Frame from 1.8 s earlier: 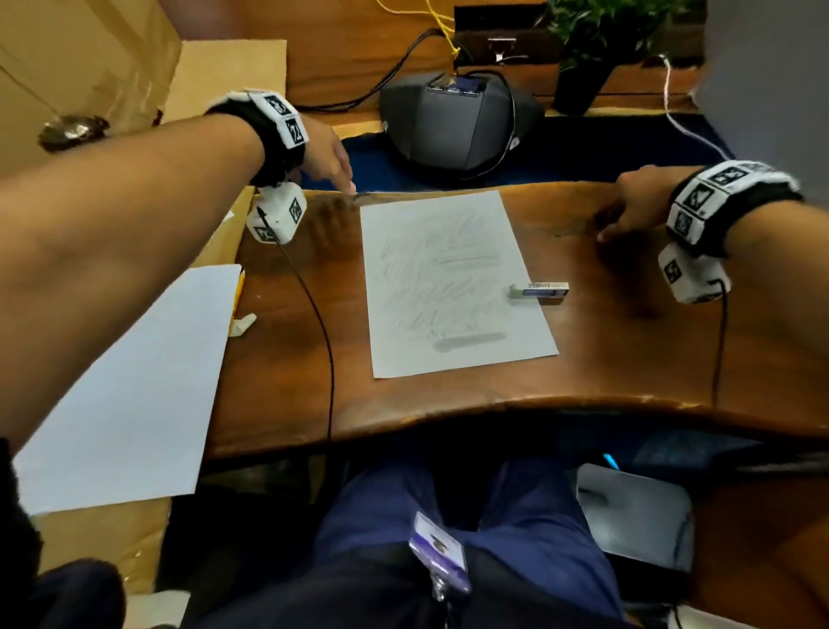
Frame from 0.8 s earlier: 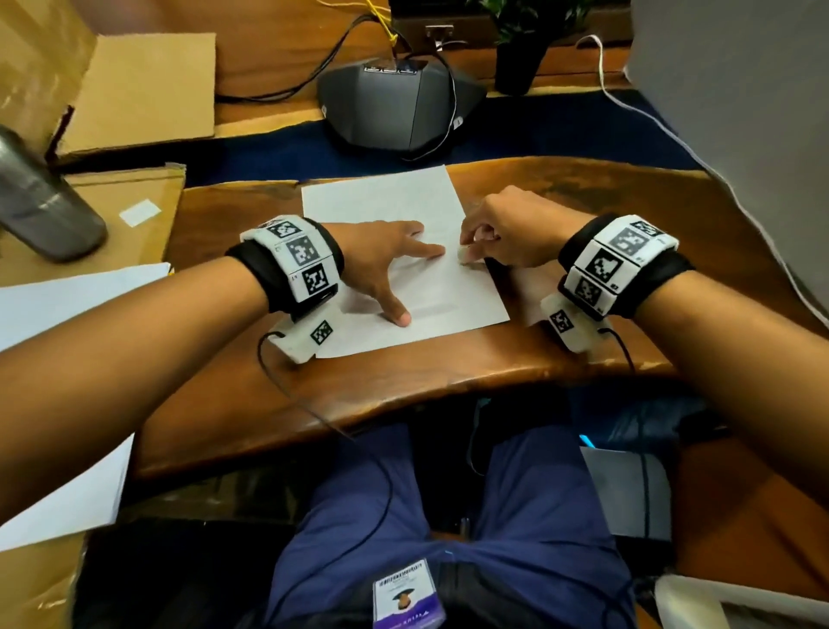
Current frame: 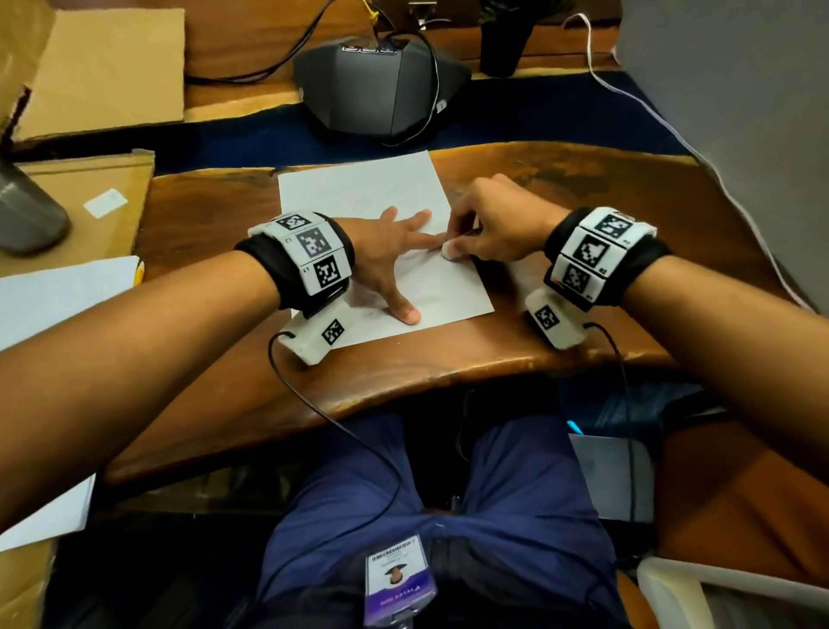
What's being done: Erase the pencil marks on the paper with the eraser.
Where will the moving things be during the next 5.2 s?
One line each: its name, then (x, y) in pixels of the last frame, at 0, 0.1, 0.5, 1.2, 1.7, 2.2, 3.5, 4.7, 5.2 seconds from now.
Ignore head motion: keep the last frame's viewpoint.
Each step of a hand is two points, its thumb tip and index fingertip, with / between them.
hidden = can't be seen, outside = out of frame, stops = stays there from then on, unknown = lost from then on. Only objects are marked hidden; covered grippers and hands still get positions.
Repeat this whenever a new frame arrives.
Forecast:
white paper sheet with pencil marks: (378, 244) (378, 244) (378, 244) (378, 244) (378, 244) (378, 244) (378, 244) (378, 244) (357, 257)
white eraser in printed sleeve: (453, 246) (454, 272) (450, 282) (450, 254) (438, 285) (439, 243) (439, 239) (449, 243) (447, 253)
left hand: (416, 324)/(448, 235) (416, 325)/(445, 236) (416, 324)/(442, 233) (413, 324)/(444, 231) (415, 324)/(439, 234) (412, 325)/(441, 230) (413, 325)/(440, 227) (411, 323)/(439, 222) (424, 312)/(402, 215)
right hand: (442, 252)/(452, 248) (444, 278)/(451, 273) (445, 281)/(451, 276) (443, 259)/(448, 253) (435, 286)/(441, 281) (438, 244)/(446, 236) (435, 244)/(443, 238) (446, 251)/(450, 244) (440, 257)/(445, 251)

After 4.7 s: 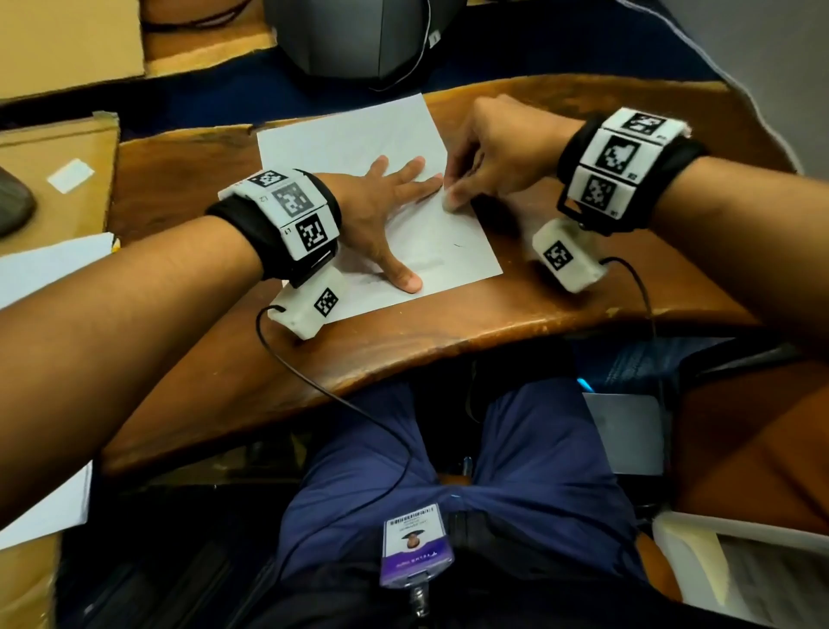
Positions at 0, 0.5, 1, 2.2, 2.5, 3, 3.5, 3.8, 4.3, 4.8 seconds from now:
white paper sheet with pencil marks: (373, 204) (350, 221) stops
white eraser in printed sleeve: (451, 200) (449, 212) (456, 246) (440, 242) (433, 242) (427, 246) (440, 226) (436, 242) (452, 211) (458, 212)
left hand: (414, 290)/(438, 176) (426, 278)/(397, 170) (401, 301)/(436, 190) (401, 300)/(441, 193) (397, 304)/(439, 196) (395, 309)/(439, 198) (400, 311)/(442, 203) (398, 310)/(441, 205) (397, 313)/(443, 199) (398, 317)/(450, 196)
right hand: (448, 208)/(452, 200) (441, 216)/(447, 208) (447, 250)/(454, 241) (439, 243)/(444, 234) (434, 242)/(439, 235) (430, 242)/(435, 235) (440, 230)/(447, 219) (438, 240)/(445, 231) (450, 220)/(459, 205) (453, 224)/(463, 209)

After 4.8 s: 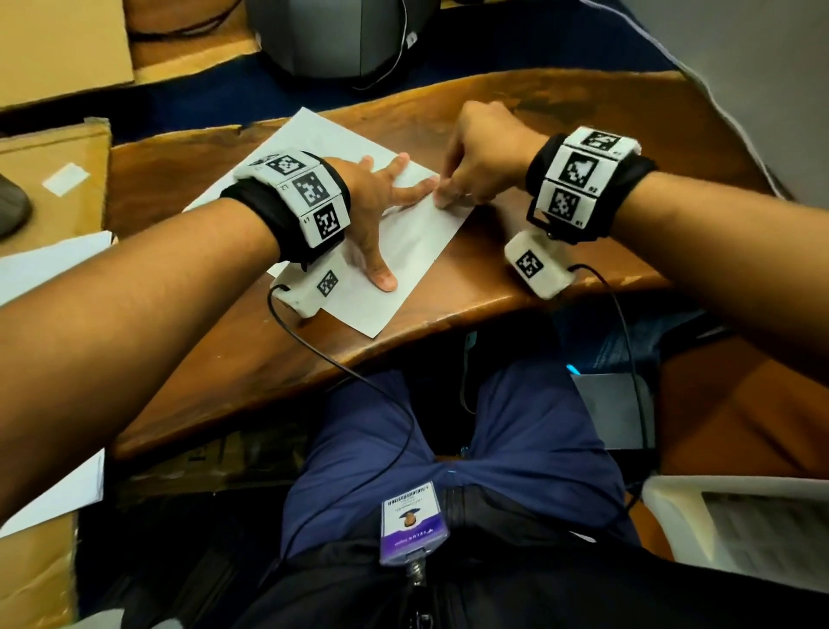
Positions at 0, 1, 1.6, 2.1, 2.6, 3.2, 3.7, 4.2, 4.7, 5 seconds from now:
white eraser in printed sleeve: (442, 196) (421, 235) (424, 216) (410, 250) (407, 260) (399, 257) (421, 213) (402, 235) (385, 264) (401, 235)
left hand: (391, 294)/(433, 182) (390, 294)/(427, 190) (382, 311)/(415, 199) (378, 311)/(414, 200) (379, 312)/(413, 203) (378, 311)/(412, 206) (381, 313)/(413, 199) (381, 313)/(411, 205) (378, 310)/(405, 210) (376, 316)/(413, 199)
right hand: (438, 207)/(446, 193) (422, 238)/(427, 230) (418, 221)/(429, 203) (411, 250)/(422, 240) (402, 264)/(411, 251) (395, 260)/(403, 245) (412, 220)/(424, 205) (397, 243)/(411, 229) (382, 267)/(396, 251) (396, 239)/(410, 227)

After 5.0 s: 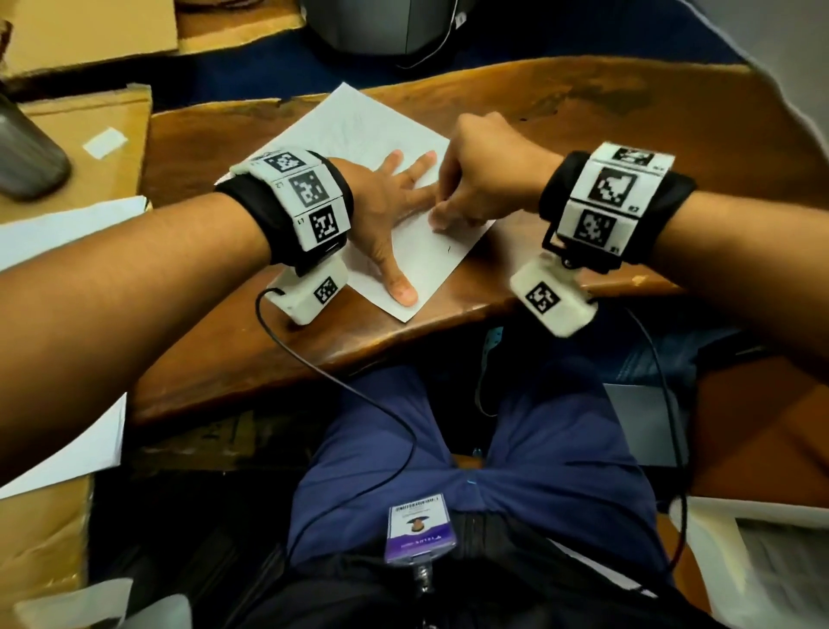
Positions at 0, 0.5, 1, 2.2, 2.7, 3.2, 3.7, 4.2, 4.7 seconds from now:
white eraser in printed sleeve: (439, 218) (465, 171) (438, 196) (446, 205) (446, 207) (441, 228) (459, 218) (493, 152) (481, 178)
left hand: (408, 300)/(453, 183) (383, 289)/(444, 172) (381, 287)/(440, 177) (411, 288)/(450, 180) (414, 291)/(451, 181) (413, 293)/(452, 178) (412, 293)/(453, 176) (409, 294)/(458, 171) (420, 284)/(460, 181)
right hand: (433, 221)/(449, 210) (458, 180)/(462, 167) (439, 204)/(444, 198) (444, 216)/(441, 213) (434, 228)/(438, 215) (431, 246)/(432, 237) (448, 238)/(451, 228) (477, 172)/(484, 164) (467, 200)/(470, 189)

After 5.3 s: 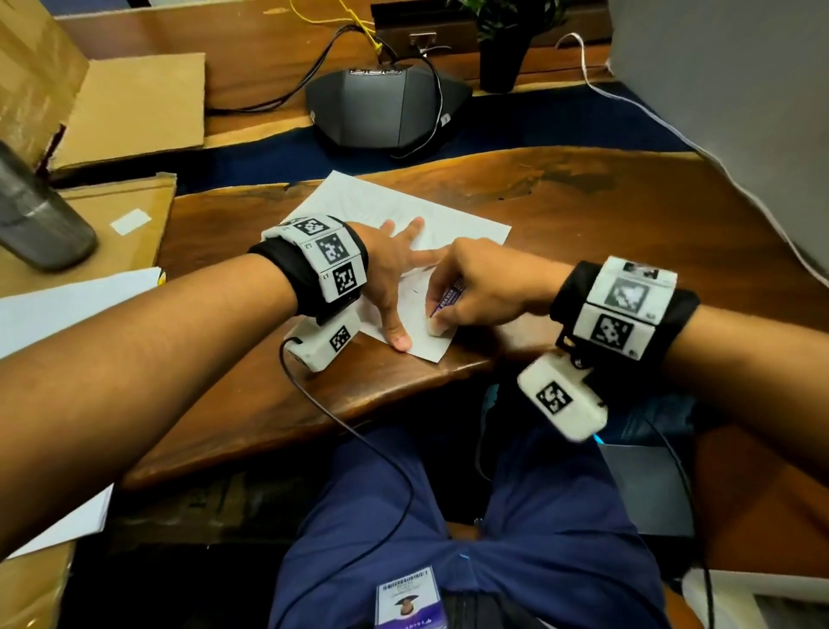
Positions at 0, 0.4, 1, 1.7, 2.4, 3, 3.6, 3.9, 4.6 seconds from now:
white eraser in printed sleeve: (444, 305) (456, 267) (472, 222) (434, 270) (422, 293) (434, 255) (426, 251) (421, 260) (421, 250)
left hand: (403, 351)/(448, 249) (403, 350)/(450, 238) (399, 349)/(448, 235) (394, 329)/(431, 239) (392, 333)/(432, 244) (390, 333)/(430, 243) (390, 331)/(428, 247) (391, 331)/(430, 245) (390, 331)/(428, 238)
right hand: (434, 327)/(435, 318) (448, 286)/(451, 276) (459, 240)/(463, 236) (423, 288)/(426, 283) (411, 309)/(411, 303) (425, 271)/(428, 264) (414, 274)/(417, 263) (410, 277)/(413, 268) (409, 271)/(411, 259)

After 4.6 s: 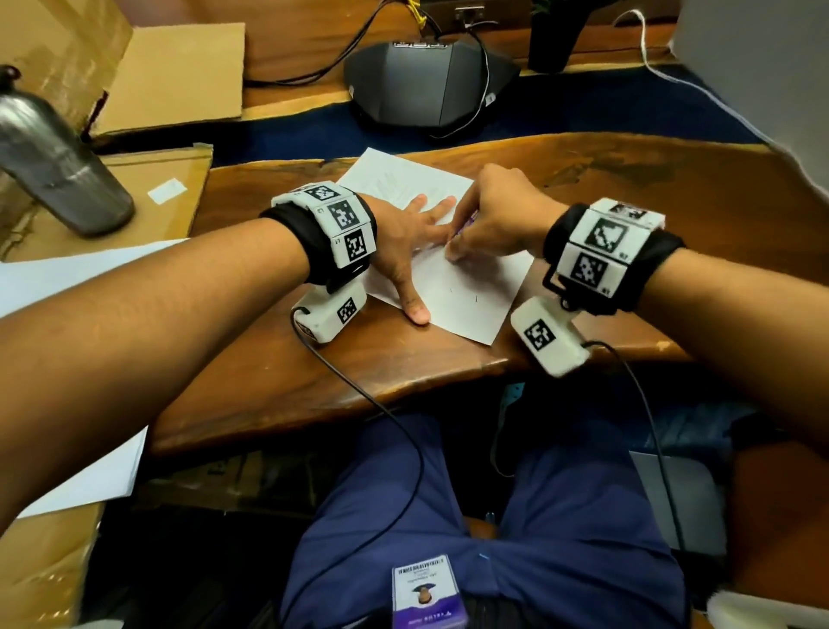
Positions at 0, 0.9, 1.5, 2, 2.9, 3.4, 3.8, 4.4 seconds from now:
white eraser in printed sleeve: (460, 235) (476, 252) (506, 211) (504, 211) (464, 245) (475, 204) (470, 229) (473, 206)
left hand: (422, 318)/(466, 224) (421, 318)/(465, 219) (449, 335)/(495, 264) (449, 306)/(475, 247) (430, 306)/(457, 210) (426, 306)/(457, 204) (424, 309)/(462, 208) (423, 312)/(459, 210)
right hand: (446, 256)/(448, 245) (459, 276)/(462, 265) (487, 237)/(494, 232) (484, 235)/(492, 231) (453, 264)/(455, 256) (460, 228)/(462, 217) (460, 251)/(457, 242) (459, 229)/(458, 216)

